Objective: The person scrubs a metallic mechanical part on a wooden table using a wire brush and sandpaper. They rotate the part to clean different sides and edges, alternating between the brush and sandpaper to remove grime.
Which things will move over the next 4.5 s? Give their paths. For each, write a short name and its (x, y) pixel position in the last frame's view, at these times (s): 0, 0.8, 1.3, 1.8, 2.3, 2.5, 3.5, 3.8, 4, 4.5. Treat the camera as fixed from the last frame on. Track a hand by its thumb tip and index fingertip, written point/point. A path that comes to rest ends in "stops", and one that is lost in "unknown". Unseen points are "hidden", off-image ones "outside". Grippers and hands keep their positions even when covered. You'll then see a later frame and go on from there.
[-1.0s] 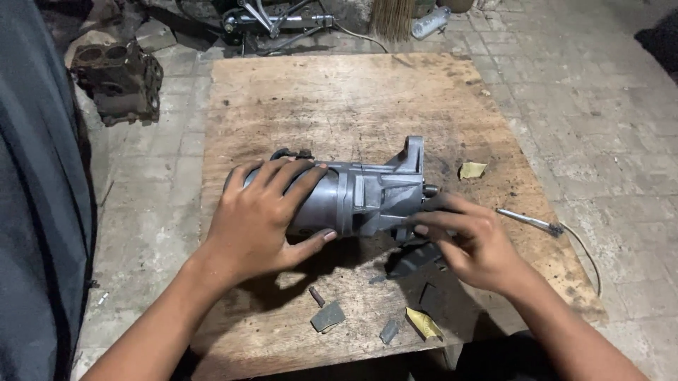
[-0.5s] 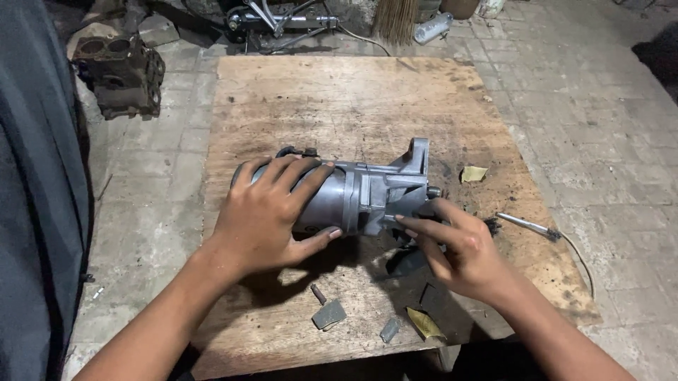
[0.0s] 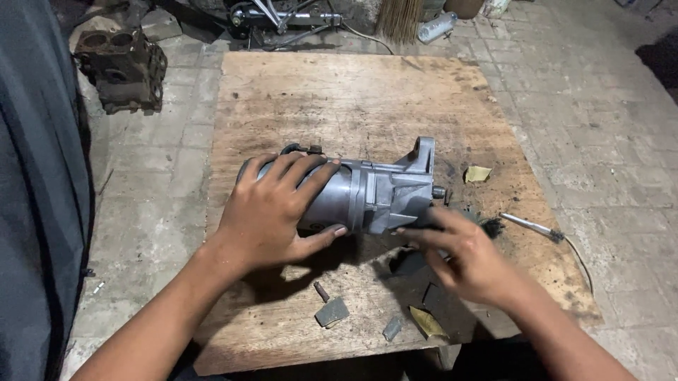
gray square sandpaper piece: (332, 312) (332, 312) (391, 254) (443, 203) (420, 213) (407, 209) (418, 209) stops
flat metal blade strip: (407, 232) (426, 254) stops
left hand: (343, 234)/(335, 161) (342, 235)/(333, 165) (343, 235)/(334, 164) (354, 247)/(337, 160) (354, 244)/(336, 160) (356, 245)/(334, 160) stops
right hand: (435, 240)/(401, 227) (365, 298)/(362, 291) (369, 297)/(363, 305) (441, 209)/(443, 201) (434, 215)/(427, 206) (419, 212)/(411, 207) (415, 212)/(415, 210) (425, 215)/(427, 210) (405, 210)/(407, 213) (420, 215)/(423, 209)

